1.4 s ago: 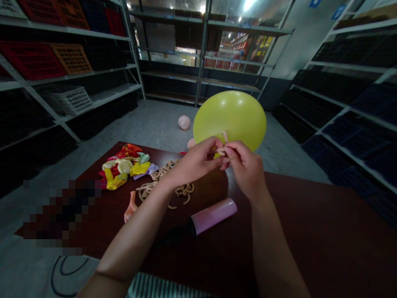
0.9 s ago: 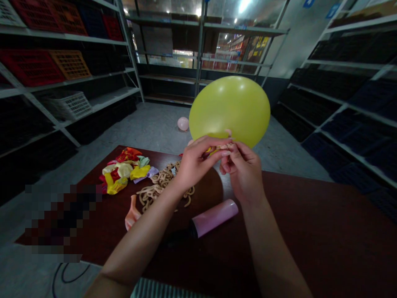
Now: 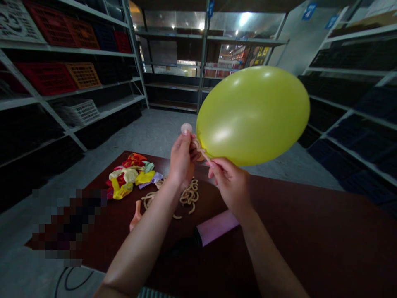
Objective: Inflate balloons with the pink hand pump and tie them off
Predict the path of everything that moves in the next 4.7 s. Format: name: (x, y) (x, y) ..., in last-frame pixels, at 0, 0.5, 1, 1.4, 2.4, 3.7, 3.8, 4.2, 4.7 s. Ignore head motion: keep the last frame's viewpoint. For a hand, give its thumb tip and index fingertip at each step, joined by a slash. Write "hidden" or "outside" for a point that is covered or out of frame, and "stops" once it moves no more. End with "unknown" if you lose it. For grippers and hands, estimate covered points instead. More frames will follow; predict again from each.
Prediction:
yellow inflated balloon: (252, 116) (252, 111) (252, 108) (244, 99) (246, 101) (230, 119) (229, 118) (214, 118) (187, 147)
peach printed balloon: (136, 218) (136, 218) (136, 218) (136, 218) (136, 218) (136, 218) (136, 218) (136, 218) (133, 228)
short tan cord: (203, 153) (218, 151) (219, 156) (218, 155) (203, 155) (210, 154) (214, 150) hidden hidden
left hand: (189, 126)/(195, 140) (206, 133)/(212, 149) (211, 134)/(214, 150) (206, 133)/(209, 149) (184, 130)/(189, 143) (194, 133)/(198, 141) (198, 133)/(204, 143) (230, 136)/(231, 143) (200, 164)/(200, 158)
right hand: (211, 163)/(206, 167) (228, 158)/(221, 152) (227, 158)/(225, 157) (228, 159)/(223, 159) (215, 164)/(213, 170) (221, 157)/(221, 167) (226, 155)/(223, 163) (236, 153)/(231, 150) (242, 176)/(234, 173)

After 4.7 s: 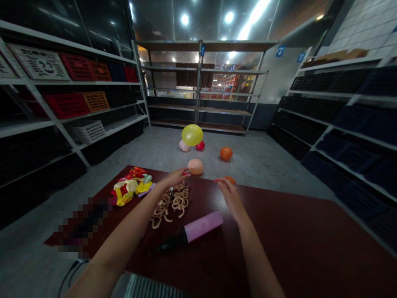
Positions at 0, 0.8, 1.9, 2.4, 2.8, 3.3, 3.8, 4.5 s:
pink hand pump: (197, 228) (193, 224) (194, 223) (204, 216) (207, 219) (201, 227) (195, 237) (195, 239)
peach printed balloon: (134, 224) (130, 238) (174, 231) (183, 222) (186, 211) (165, 195) (163, 185) (170, 194)
left hand: (190, 175)/(191, 170) (140, 216)/(135, 213) (181, 223)/(185, 221) (179, 200)/(181, 207) (191, 206)/(195, 212) (174, 188)/(174, 185) (172, 177)/(173, 172) (179, 185)/(181, 182)
right hand: (218, 183)/(214, 181) (194, 230)/(201, 214) (198, 213)/(187, 219) (212, 207)/(198, 209) (215, 207)/(197, 211) (205, 214)/(189, 220) (198, 224)/(183, 228) (197, 223)/(183, 230)

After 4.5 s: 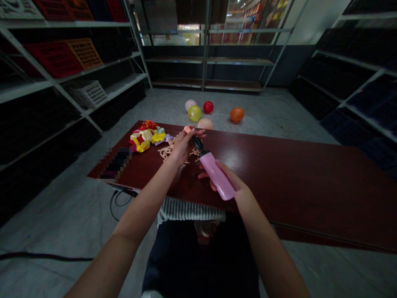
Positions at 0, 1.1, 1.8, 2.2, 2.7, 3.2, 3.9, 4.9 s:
pink hand pump: (213, 171) (191, 164) (203, 154) (207, 152) (203, 152) (199, 154) (207, 152) (202, 152)
peach printed balloon: (188, 130) hidden (127, 123) (153, 120) (160, 132) (125, 122) (161, 126) (118, 109)
right hand: (215, 160)/(200, 167) (197, 178)/(195, 159) (215, 163)/(209, 149) (215, 162)/(213, 148) (213, 163)/(209, 147) (211, 164)/(205, 149) (214, 162)/(212, 146) (210, 162)/(209, 149)

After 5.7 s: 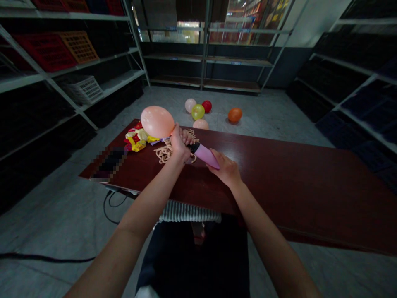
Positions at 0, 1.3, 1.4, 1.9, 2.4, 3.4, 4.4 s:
pink hand pump: (203, 153) (207, 147) (207, 148) (199, 154) (194, 156) (200, 154) (208, 149)
peach printed balloon: (158, 123) (157, 103) (164, 109) (148, 126) (110, 116) (150, 130) (112, 94)
left hand: (176, 120)/(180, 137) (180, 103)/(181, 122) (185, 109)/(186, 128) (169, 121)/(172, 137) (137, 113)/(139, 125) (173, 128)/(177, 140) (147, 95)/(154, 110)

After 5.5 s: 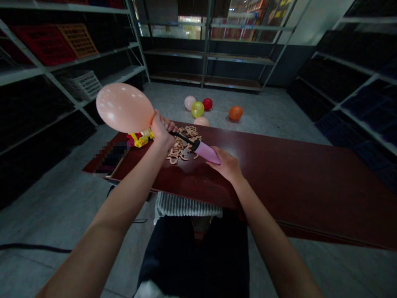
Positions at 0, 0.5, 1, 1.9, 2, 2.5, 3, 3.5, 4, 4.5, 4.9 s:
pink hand pump: (204, 151) (210, 145) (218, 143) (203, 152) (203, 151) (219, 144) (216, 143) (204, 151) (213, 146) (222, 142) (211, 145)
peach printed balloon: (125, 108) (113, 65) (180, 86) (107, 99) (101, 94) (141, 68) (170, 103) (121, 113) (100, 66) (188, 74) (160, 101)
left hand: (157, 107)/(161, 124) (155, 77)/(159, 97) (203, 99)/(202, 117) (145, 102)/(147, 117) (142, 96)/(145, 113) (175, 75)/(180, 98) (197, 109)/(199, 123) (156, 112)/(158, 125) (153, 80)/(160, 100) (213, 95)/(210, 112) (189, 108)/(190, 123)
right hand: (207, 161)/(210, 148) (211, 158)/(215, 145) (216, 155)/(221, 143) (210, 161)/(210, 149) (210, 161)/(211, 149) (219, 156)/(224, 145) (218, 155)/(222, 144) (210, 161)/(212, 149) (215, 157)/(219, 146) (220, 154)/(226, 144) (215, 156)/(218, 147)

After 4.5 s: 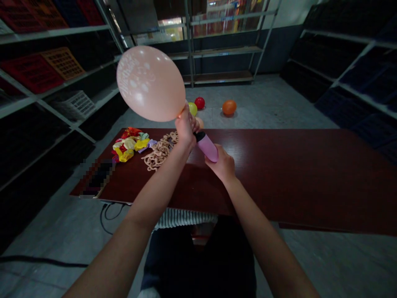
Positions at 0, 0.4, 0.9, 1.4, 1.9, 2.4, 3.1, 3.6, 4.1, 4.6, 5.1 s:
pink hand pump: (205, 145) (195, 150) (188, 157) (201, 148) (205, 145) (190, 156) (199, 148) (206, 144) (192, 155) (189, 155) (209, 145)
peach printed balloon: (151, 84) (131, 115) (75, 125) (67, 67) (142, 89) (96, 129) (70, 70) (148, 86) (105, 128) (21, 97) (100, 29)
left hand: (184, 99)/(185, 118) (165, 115)/(167, 131) (120, 117)/(125, 134) (137, 79)/(149, 105) (181, 104)/(184, 124) (138, 124)/(140, 138) (131, 76)/(142, 101) (183, 96)/(188, 120) (146, 122)/(151, 138) (102, 100)/(115, 121) (173, 56)/(177, 88)
right hand: (207, 157)/(212, 146) (202, 160)/(204, 150) (199, 164)/(199, 154) (207, 159)/(211, 148) (207, 157)/(211, 147) (199, 164)/(201, 154) (204, 159)/(209, 148) (207, 156)/(212, 147) (201, 163)/(202, 153) (198, 164)/(201, 152) (205, 156)/(212, 150)

